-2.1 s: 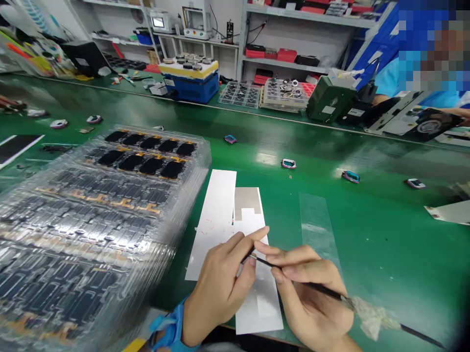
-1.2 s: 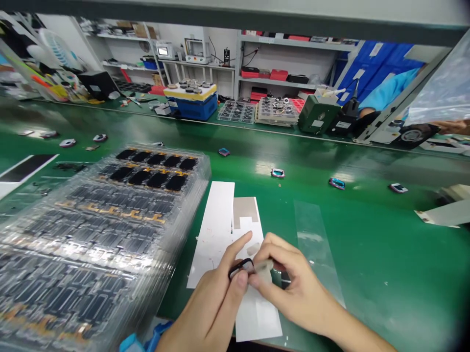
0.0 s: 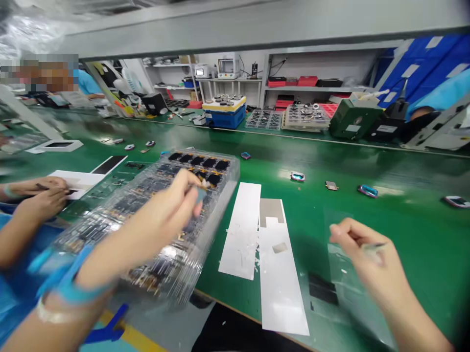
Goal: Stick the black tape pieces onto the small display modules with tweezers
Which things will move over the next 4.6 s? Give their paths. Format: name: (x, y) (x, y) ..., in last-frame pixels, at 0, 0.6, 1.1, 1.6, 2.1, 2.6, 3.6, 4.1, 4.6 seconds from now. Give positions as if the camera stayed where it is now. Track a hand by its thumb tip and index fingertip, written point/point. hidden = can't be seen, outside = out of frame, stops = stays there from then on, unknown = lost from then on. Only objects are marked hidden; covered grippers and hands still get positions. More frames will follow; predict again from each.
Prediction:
black tweezers with tape wrap: (369, 249) (289, 288) (294, 268) (305, 255) (304, 248) (302, 262) (309, 219) (313, 233) (340, 269)
small display module: (201, 191) (264, 250) (257, 252) (258, 255) (263, 256) (262, 256) (270, 252) (272, 258) (271, 254)
left hand: (197, 194)/(201, 199) (270, 250)/(270, 258) (264, 248)/(265, 254) (262, 245)/(262, 252) (268, 252)/(264, 256) (265, 251)/(264, 254) (275, 255)/(281, 249) (275, 258)/(280, 259) (272, 242)/(273, 247)
right hand: (330, 228)/(339, 248) (282, 254)/(274, 246) (281, 248)/(277, 251) (279, 246)/(276, 252) (273, 247)/(274, 260) (270, 251)/(270, 259) (291, 219)/(294, 226) (297, 232)/(304, 236) (315, 258)/(320, 262)

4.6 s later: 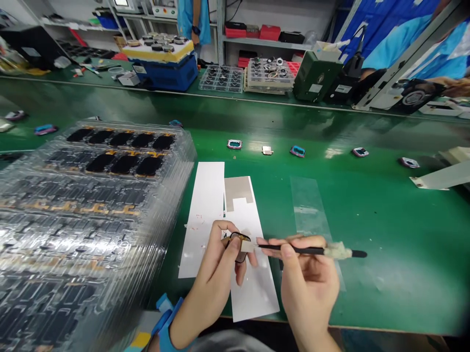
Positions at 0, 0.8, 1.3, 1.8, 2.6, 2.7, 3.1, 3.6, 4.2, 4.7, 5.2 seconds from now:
black tweezers with tape wrap: (310, 250) (304, 252) (334, 259) (340, 287) (356, 285) (377, 294) (367, 290) (338, 268) (326, 267) (326, 264) (324, 264)
small display module: (238, 245) (239, 242) (235, 245) (296, 279) (290, 275) (293, 274) (279, 261) (257, 247) (249, 236) stops
left hand: (237, 233)/(239, 238) (237, 236)/(243, 240) (245, 236)/(235, 239) (281, 281)/(282, 287) (276, 278)/(278, 283) (278, 275)/(282, 277) (271, 258)/(277, 262) (258, 246)/(268, 229) (254, 247)/(260, 214) stops
right hand: (285, 243)/(290, 246) (279, 243)/(284, 247) (307, 246)/(316, 251) (309, 285)/(309, 283) (328, 279)/(333, 281) (341, 283)/(348, 287) (315, 270)/(332, 280) (297, 251)/(306, 256) (288, 250)/(296, 256) (289, 250)/(295, 255) (287, 249)/(293, 253)

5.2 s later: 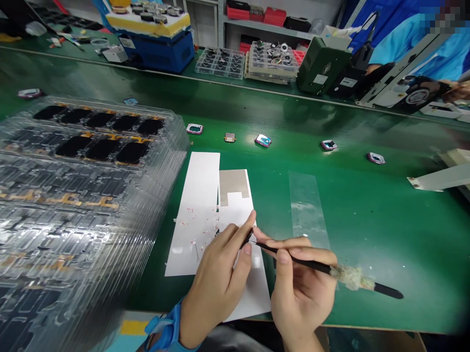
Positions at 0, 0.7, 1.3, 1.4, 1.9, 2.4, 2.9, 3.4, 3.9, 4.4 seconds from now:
black tweezers with tape wrap: (325, 269) (327, 274) (272, 253) (292, 245) (294, 146) (286, 184) (287, 187) (323, 312) (258, 280) (260, 270)
small display module: (247, 238) (250, 237) (266, 264) (268, 233) (289, 144) stops
small display module: (73, 147) (73, 147) (73, 147) (73, 147) (73, 147) (73, 147) (73, 147) (208, 289) (230, 246) (229, 247)
left hand: (246, 243)/(256, 210) (247, 245)/(258, 213) (245, 248)/(254, 215) (240, 245)/(241, 207) (218, 220)/(207, 193) (50, 279)/(71, 278) (74, 111)/(79, 109) (182, 304)/(207, 285) (237, 240)/(241, 245) (233, 243)/(237, 245)
right hand: (284, 250)/(291, 256) (282, 254)/(292, 261) (263, 251)/(259, 247) (267, 217)/(268, 223) (289, 150)/(295, 155) (285, 179)/(291, 184) (286, 179)/(291, 184) (276, 254)/(274, 249) (250, 243)/(241, 240) (251, 233)/(242, 234)

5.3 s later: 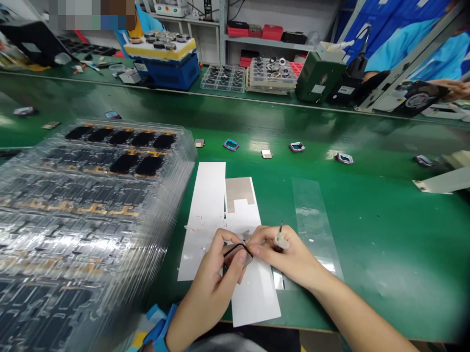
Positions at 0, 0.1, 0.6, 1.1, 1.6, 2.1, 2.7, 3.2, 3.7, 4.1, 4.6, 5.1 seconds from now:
black tweezers with tape wrap: (280, 242) (278, 240) (280, 255) (269, 236) (286, 214) (280, 215) (294, 206) (315, 255) (315, 255) (314, 254) (308, 249) (276, 191)
small display module: (237, 253) (237, 253) (237, 253) (238, 254) (242, 258) (239, 252) (234, 247) (247, 249) (248, 250) (247, 251) (242, 253) (254, 251)
small gray adhesive square: (247, 236) (247, 236) (247, 236) (247, 236) (247, 236) (248, 235) (254, 219) (249, 250) (251, 251) (251, 252) hidden hidden
left hand: (242, 247)/(239, 253) (241, 248)/(238, 253) (241, 247)/(243, 250) (241, 246)/(241, 249) (243, 259)/(250, 252) (242, 255)/(247, 251) (241, 246)/(243, 248) (239, 236)/(249, 243) (242, 239)/(249, 246) (241, 241)/(247, 247) (247, 241)/(238, 248) (255, 248)/(256, 253)
right hand: (246, 248)/(249, 260) (245, 249)/(248, 259) (246, 249)/(247, 258) (252, 236)/(252, 250) (271, 210)/(265, 224) (264, 213)/(264, 223) (283, 204)/(281, 210) (290, 248)/(292, 252) (290, 248)/(295, 251) (288, 248)/(291, 249) (290, 245)/(292, 247) (255, 197)/(263, 194)

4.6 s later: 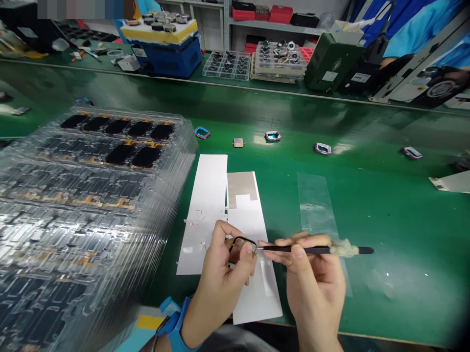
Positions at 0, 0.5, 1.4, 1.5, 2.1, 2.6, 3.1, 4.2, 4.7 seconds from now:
black tweezers with tape wrap: (314, 249) (281, 186) (264, 187) (266, 187) (295, 178) (394, 284) (344, 291) (416, 330) (369, 306)
small display module: (242, 249) (255, 248) (255, 245) (255, 245) (251, 243) (264, 260) (279, 278) (271, 265) (267, 247)
left hand: (248, 238)/(239, 244) (256, 245)/(257, 250) (256, 247)/(259, 254) (255, 246)/(259, 253) (253, 244)/(255, 248) (268, 260)/(270, 265) (282, 282)/(282, 291) (282, 268)/(292, 263) (270, 252)/(283, 225)
right hand: (294, 244)/(296, 246) (257, 192)/(267, 189) (242, 194)/(252, 192) (243, 193)/(253, 192) (267, 189)/(277, 185) (347, 274)/(354, 272) (310, 286)/(314, 282) (347, 295)/(381, 310) (309, 270)/(334, 284)

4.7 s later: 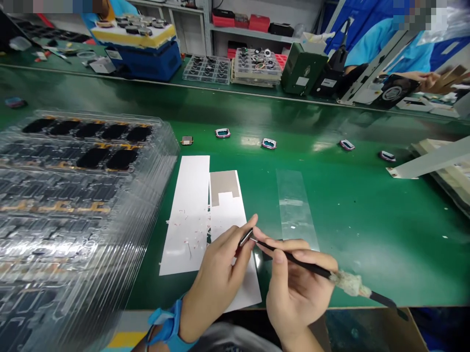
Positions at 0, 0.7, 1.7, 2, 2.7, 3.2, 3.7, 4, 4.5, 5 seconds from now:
black tweezers with tape wrap: (322, 272) (309, 266) (307, 259) (308, 262) (307, 261) (309, 264) (305, 264) (303, 262) (293, 264) (301, 269)
small display module: (245, 238) (243, 235) (243, 233) (242, 233) (242, 233) (243, 234) (241, 234) (238, 239) stops
left hand: (249, 241)/(259, 216) (246, 240)/(249, 207) (244, 240)/(248, 206) (243, 239)/(248, 205) (242, 240)/(246, 206) (242, 238)/(249, 206) (241, 239)/(247, 206) (241, 241)/(251, 214) unknown
right hand: (279, 250)/(296, 258) (271, 247)/(286, 254) (270, 245)/(285, 249) (269, 245)/(285, 250) (269, 245)/(284, 249) (268, 247)/(284, 252) (266, 247)/(279, 253) (275, 251)/(288, 254) (275, 262)/(278, 255) (271, 264)/(279, 260)

